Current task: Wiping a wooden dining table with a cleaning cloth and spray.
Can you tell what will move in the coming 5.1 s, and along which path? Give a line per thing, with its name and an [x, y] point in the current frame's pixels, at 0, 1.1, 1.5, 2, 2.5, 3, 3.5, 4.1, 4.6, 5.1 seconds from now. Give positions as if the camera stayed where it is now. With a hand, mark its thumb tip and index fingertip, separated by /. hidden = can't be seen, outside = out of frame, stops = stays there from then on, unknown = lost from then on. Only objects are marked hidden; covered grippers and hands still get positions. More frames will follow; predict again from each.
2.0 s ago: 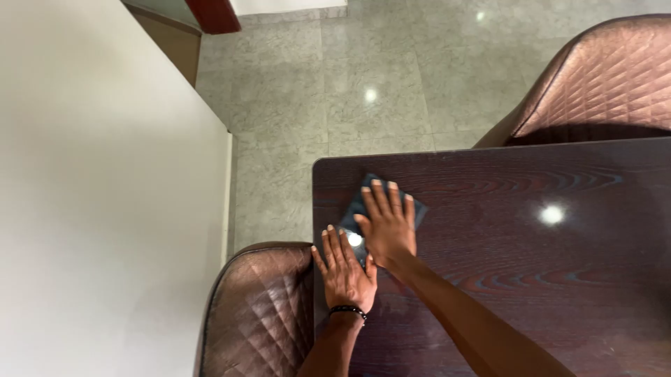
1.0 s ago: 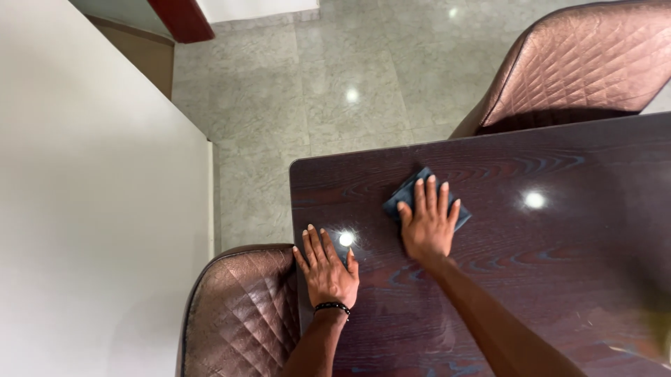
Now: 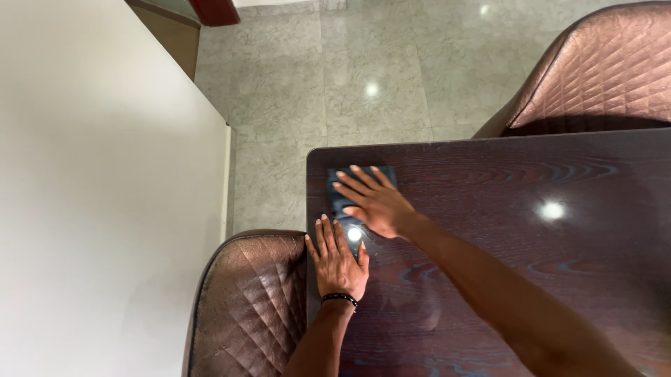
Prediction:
folded dark blue cleaning cloth: [362, 193] [386, 178] [449, 245] [408, 193] [421, 193] [475, 283] [519, 238] [464, 164] [507, 224] [494, 163]
left hand: [361, 243]/[332, 220] [360, 243]/[331, 220] [359, 247]/[330, 224] [360, 244]/[331, 221] [358, 245]/[329, 221] [362, 254]/[328, 229] [398, 250]/[352, 233] [400, 246]/[356, 231] [400, 247]/[356, 231] [402, 241]/[359, 225]
right hand: [346, 213]/[336, 185] [367, 189]/[363, 162] [420, 246]/[436, 218] [382, 194]/[398, 167] [397, 206]/[399, 177] [443, 297]/[452, 261] [490, 237]/[508, 209] [437, 161]/[453, 137] [476, 239]/[481, 204] [464, 161]/[488, 139]

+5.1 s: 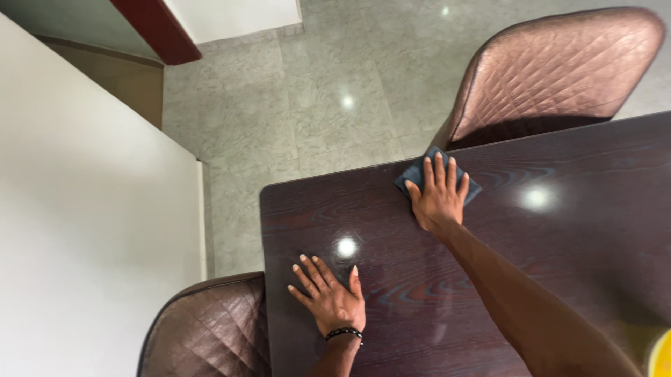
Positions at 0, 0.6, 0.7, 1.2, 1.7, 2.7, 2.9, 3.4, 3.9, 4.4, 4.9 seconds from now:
folded dark blue cleaning cloth: [437, 181] [391, 241] [409, 252] [435, 177] [379, 224] [363, 200] [365, 239] [399, 331] [359, 280] [333, 289] [320, 312]
left hand: [354, 269]/[313, 258] [352, 273]/[313, 261] [353, 275]/[314, 263] [353, 268]/[313, 258] [348, 273]/[314, 261] [346, 266]/[315, 253] [343, 272]/[314, 254] [310, 336]/[276, 317] [294, 331]/[272, 320] [289, 331]/[277, 322] [290, 339]/[267, 323]
right hand: [408, 182]/[429, 158] [368, 262]/[366, 227] [390, 273]/[384, 238] [407, 180]/[423, 153] [354, 242]/[357, 208] [338, 215]/[347, 183] [345, 258]/[344, 225] [376, 363]/[366, 325] [330, 295]/[333, 259] [306, 299]/[309, 264] [292, 328]/[292, 291]

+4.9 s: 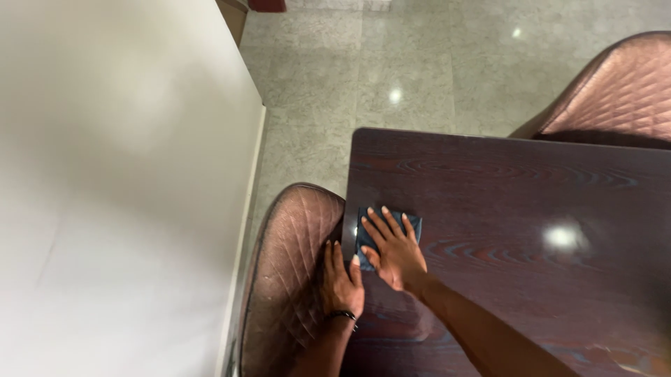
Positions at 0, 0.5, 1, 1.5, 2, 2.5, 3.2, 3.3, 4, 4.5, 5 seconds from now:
folded dark blue cleaning cloth: [389, 241] [369, 181] [368, 239] [374, 190] [369, 242] [420, 229] [386, 262] [405, 275] [421, 208] [386, 257] [441, 217]
right hand: [363, 247]/[365, 219] [347, 188]/[350, 163] [347, 250]/[346, 223] [350, 194]/[353, 170] [349, 252]/[347, 223] [394, 242]/[391, 213] [370, 275]/[363, 244] [387, 289]/[377, 259] [396, 205]/[408, 181] [371, 272]/[361, 246] [418, 224]/[416, 199]

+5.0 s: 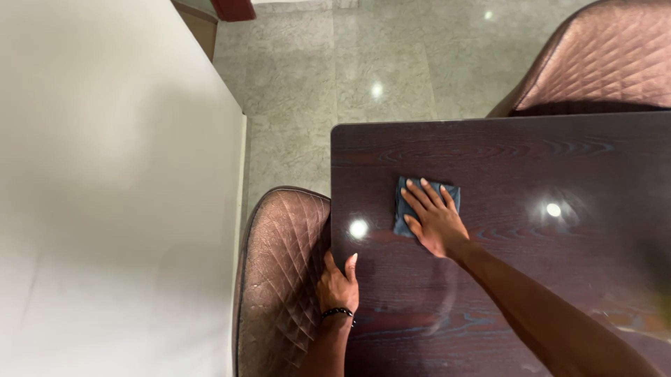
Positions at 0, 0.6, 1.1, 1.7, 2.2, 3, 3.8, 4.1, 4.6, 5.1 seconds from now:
folded dark blue cleaning cloth: [427, 209] [352, 240] [356, 234] [344, 156] [359, 237] [343, 163] [370, 220] [382, 215] [369, 175] [404, 240]
left hand: [353, 253]/[329, 248] [338, 255]/[320, 247] [339, 258]/[321, 250] [342, 253]/[319, 250] [341, 252]/[322, 249] [341, 232]/[318, 241] stops
right hand: [405, 219]/[400, 194] [336, 255]/[326, 230] [334, 248]/[329, 222] [323, 165]/[324, 143] [340, 248]/[333, 221] [323, 173]/[322, 151] [349, 232]/[354, 204] [359, 229]/[359, 202] [347, 174]/[359, 152] [381, 255]/[377, 225]

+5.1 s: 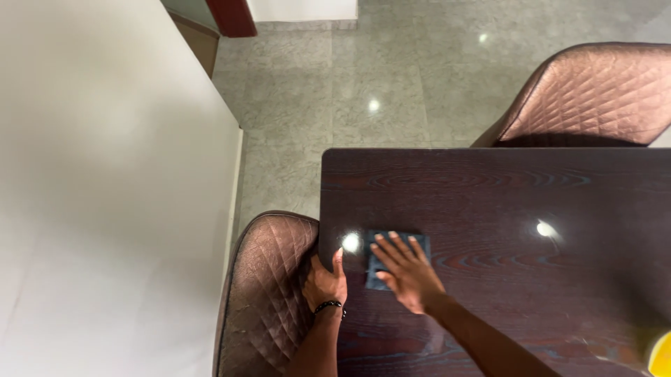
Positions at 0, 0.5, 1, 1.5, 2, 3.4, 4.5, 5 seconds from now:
folded dark blue cleaning cloth: [398, 261] [415, 208] [359, 250] [441, 231] [422, 273] [572, 264] [605, 247] [580, 272]
left hand: [339, 250]/[313, 255] [342, 248]/[312, 252] [332, 249]/[307, 254] [337, 250]/[310, 256] [340, 259]/[309, 252] [492, 317]/[455, 245] [477, 316]/[486, 238] [477, 316]/[484, 238]
right hand: [376, 275]/[372, 244] [390, 204]/[407, 183] [340, 267]/[338, 236] [416, 242]/[416, 214] [404, 293]/[404, 256] [549, 246]/[580, 236] [582, 235]/[610, 228] [551, 278]/[562, 250]

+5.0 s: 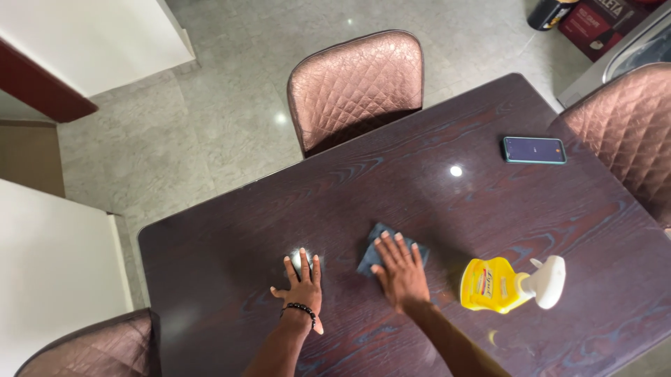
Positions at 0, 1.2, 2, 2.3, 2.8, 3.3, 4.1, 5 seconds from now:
folded dark blue cleaning cloth: [392, 258] [402, 231] [362, 255] [395, 220] [345, 225] [388, 238] [350, 300] [280, 275]
left hand: [322, 333]/[315, 255] [324, 327]/[318, 252] [322, 331]/[317, 254] [323, 329]/[317, 253] [321, 330]/[316, 254] [324, 329]/[317, 253] [291, 375]/[252, 306] [283, 376]/[247, 308]
right hand: [372, 272]/[375, 243] [382, 245]/[387, 219] [345, 273]/[343, 245] [375, 230]/[380, 206] [325, 240]/[331, 212] [371, 256]/[372, 229] [337, 328]/[327, 296] [255, 299]/[262, 263]

